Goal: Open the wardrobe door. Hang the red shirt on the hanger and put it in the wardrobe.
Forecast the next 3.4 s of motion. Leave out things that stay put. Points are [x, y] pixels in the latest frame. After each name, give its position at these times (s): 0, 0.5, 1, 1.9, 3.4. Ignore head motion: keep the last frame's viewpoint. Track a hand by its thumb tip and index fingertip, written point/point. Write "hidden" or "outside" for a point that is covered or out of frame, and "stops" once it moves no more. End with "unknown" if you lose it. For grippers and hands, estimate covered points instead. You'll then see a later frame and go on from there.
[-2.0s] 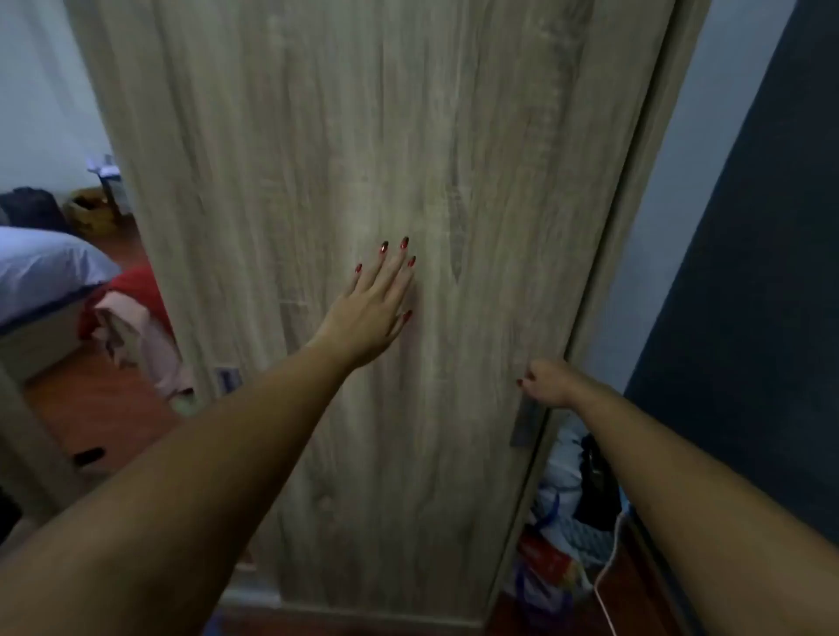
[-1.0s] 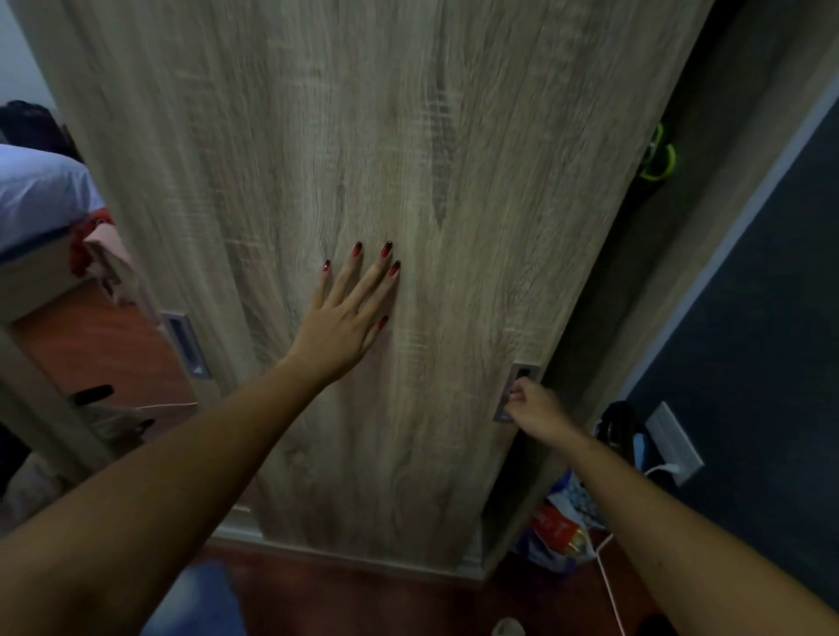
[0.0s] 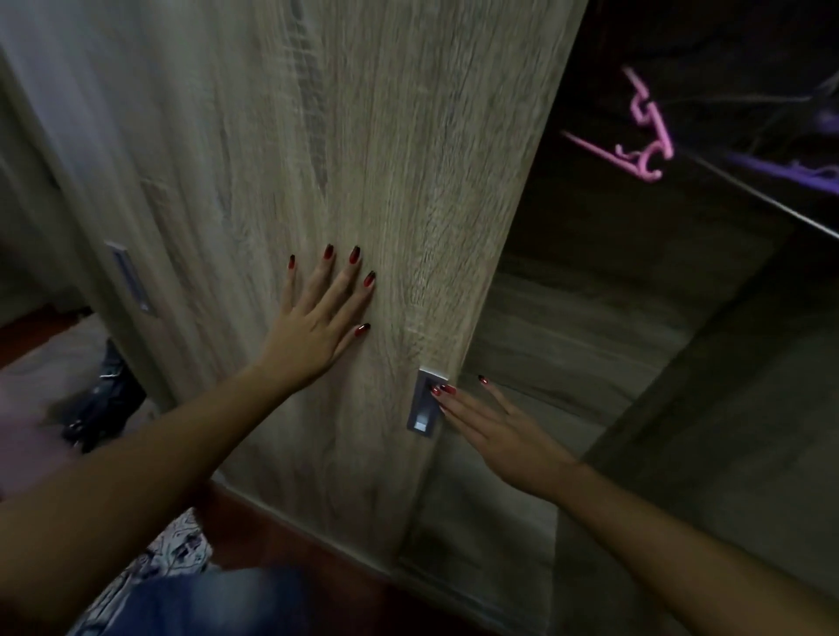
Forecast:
wooden sliding wardrobe door: [256, 229] [199, 201] [191, 204] [179, 29] [179, 29]
left hand: [364, 323]/[367, 271] [331, 293]/[323, 235] [317, 291]/[310, 233] outside outside
right hand: [489, 439]/[452, 406] [436, 410]/[395, 372] [428, 411]/[390, 367] [247, 455]/[220, 404] outside

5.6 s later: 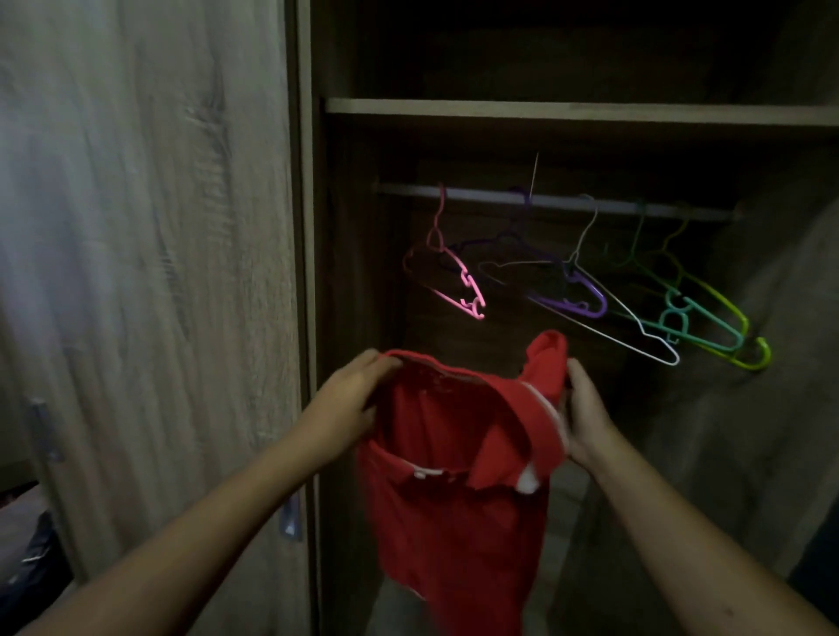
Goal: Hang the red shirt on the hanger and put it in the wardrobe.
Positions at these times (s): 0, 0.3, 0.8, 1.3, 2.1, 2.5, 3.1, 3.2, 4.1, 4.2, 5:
red polo shirt: [459, 492] [397, 481] [376, 449] [401, 455] [433, 459] [451, 497] [489, 525] [490, 519] [469, 491] [485, 474] [388, 378]
pink plastic hanger: [442, 269] [442, 269] [443, 257] [455, 336] [474, 356] [495, 402] [477, 402] [483, 391] [442, 346] [446, 323] [425, 194]
left hand: [370, 402]/[405, 364] [349, 334]/[384, 308] [340, 313]/[370, 289] [374, 346]/[395, 310] [375, 339]/[414, 323] [376, 362]/[399, 369] [409, 381]/[425, 359] [402, 390]/[412, 374] [372, 352]/[376, 364] [379, 340]/[388, 349] [355, 272]/[374, 274]
right hand: [554, 357]/[529, 352] [497, 300]/[484, 292] [466, 281]/[446, 263] [483, 340]/[482, 343] [508, 373]/[501, 372] [521, 415]/[514, 412] [485, 381]/[491, 394] [488, 369]/[494, 384] [546, 375]/[528, 373] [564, 355]/[538, 348] [415, 243]/[422, 238]

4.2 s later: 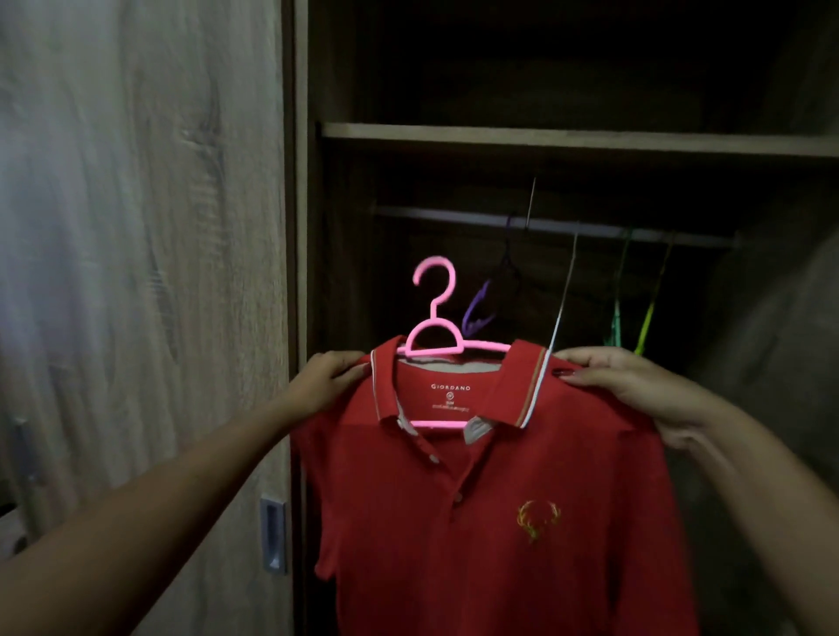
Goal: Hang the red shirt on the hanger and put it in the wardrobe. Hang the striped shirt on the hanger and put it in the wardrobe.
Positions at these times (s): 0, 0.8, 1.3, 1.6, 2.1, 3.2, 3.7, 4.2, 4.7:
red polo shirt: [478, 511] [367, 394] [391, 415] [395, 422] [424, 393] stops
pink plastic hanger: [437, 354] [434, 227] [425, 255] [430, 256] [428, 266] stops
left hand: [371, 364]/[380, 373] [348, 294]/[368, 296] [348, 322]/[357, 316] [356, 342]/[368, 334] [132, 475]/[163, 467] outside outside outside [133, 426]/[154, 410]
right hand: [561, 385]/[534, 377] [410, 266]/[418, 260] [402, 316]/[413, 307] [415, 341]/[417, 317] [233, 442]/[216, 436] outside outside outside [285, 362]/[294, 386]

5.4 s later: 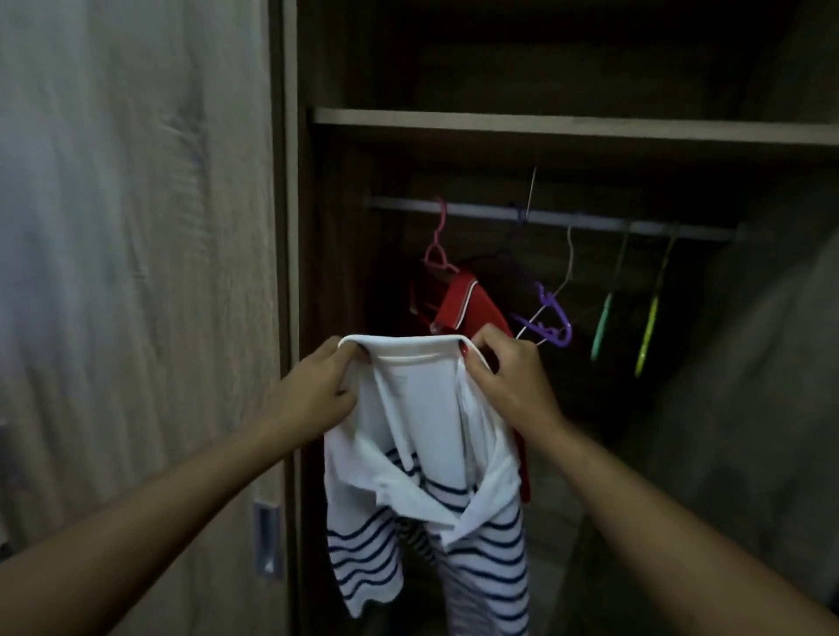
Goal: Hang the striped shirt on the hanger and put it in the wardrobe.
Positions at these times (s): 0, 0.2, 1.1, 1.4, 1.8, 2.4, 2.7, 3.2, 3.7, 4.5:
white striped polo shirt: [426, 498] [406, 477] [347, 473] [365, 493] [375, 511] [384, 537] [396, 565] [402, 551] [394, 558] [398, 522]
purple plastic hanger: [531, 291] [531, 291] [469, 338] [489, 354] [493, 298] [427, 445] [407, 435] [419, 416] [409, 435] [412, 378]
left hand: [348, 389]/[367, 356] [357, 363]/[391, 341] [344, 365]/[372, 330] [355, 373]/[383, 337] [372, 380]/[398, 343] [297, 371]/[349, 348] [340, 409]/[389, 390] [367, 410]/[351, 415] [340, 417]/[330, 422] [345, 373]/[329, 385]
right hand: [466, 350]/[474, 360] [494, 315]/[492, 318] [475, 351]/[482, 333] [488, 354]/[485, 349] [539, 281]/[461, 310] [422, 430]/[427, 476] [399, 419]/[416, 434] [430, 410]/[422, 416] [486, 468]/[471, 457] [509, 400]/[503, 403]

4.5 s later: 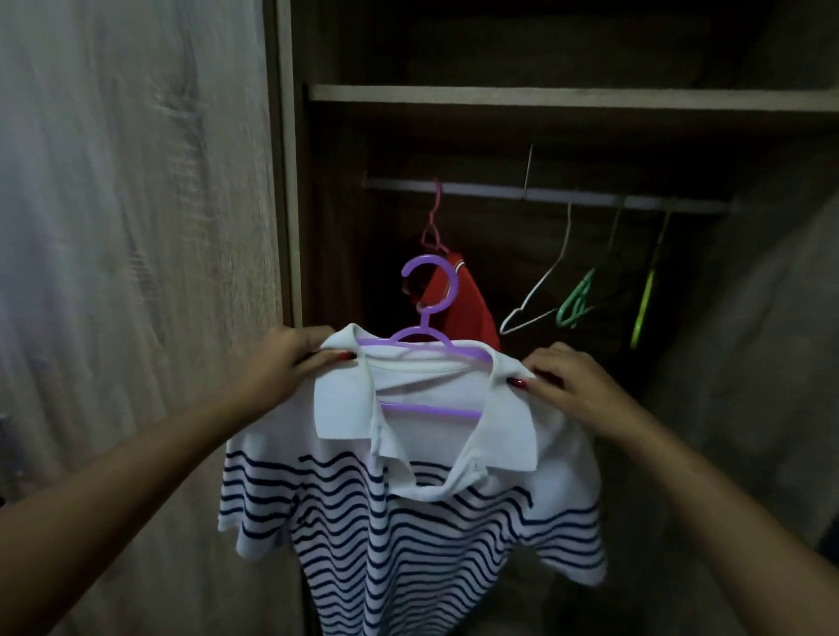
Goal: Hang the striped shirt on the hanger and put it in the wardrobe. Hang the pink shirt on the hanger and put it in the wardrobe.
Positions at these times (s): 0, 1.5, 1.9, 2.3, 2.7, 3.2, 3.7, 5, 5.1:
red polo shirt: [461, 308] [384, 343] [379, 362] [378, 365] [384, 390] [390, 407] stops
pink plastic hanger: [431, 237] [417, 228] [411, 224] [415, 224] [422, 230] [422, 236] stops
white striped polo shirt: [413, 498] [552, 458] [449, 386] [446, 393] [477, 402] [523, 341] stops
purple plastic hanger: [422, 357] [534, 288] [478, 224] [463, 230] stops
left hand: [353, 354]/[337, 367] [352, 296]/[366, 297] [353, 304]/[376, 290] [356, 327]/[388, 295] [363, 346]/[391, 310] [279, 432]/[302, 402] outside outside outside
right hand: [518, 377]/[511, 380] [623, 310]/[612, 329] [497, 228]/[482, 235] [467, 260]/[478, 250] [470, 291]/[474, 260] [339, 363]/[323, 342] outside outside outside

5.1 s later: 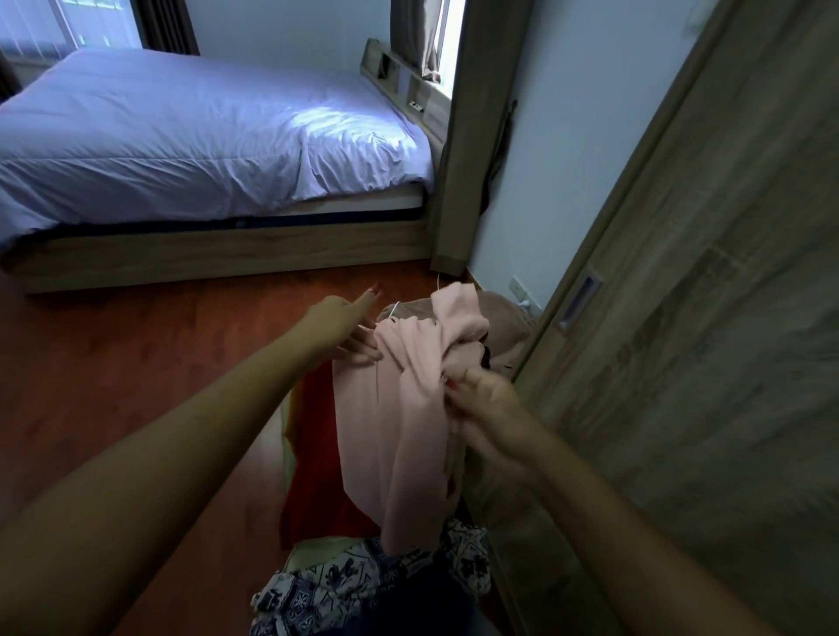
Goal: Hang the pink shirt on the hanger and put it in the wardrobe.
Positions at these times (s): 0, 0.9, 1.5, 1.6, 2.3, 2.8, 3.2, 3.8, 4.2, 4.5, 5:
pink polo shirt: [406, 413] [434, 413] [461, 460] [475, 464] outside hidden hidden hidden hidden hidden hidden
left hand: [380, 292]/[376, 332] [396, 369]/[396, 381] [431, 366]/[437, 344] [431, 372]/[440, 360] outside unknown
right hand: [439, 383]/[429, 374] [509, 375]/[491, 357] [576, 433]/[553, 414] [596, 403]/[566, 388] unknown

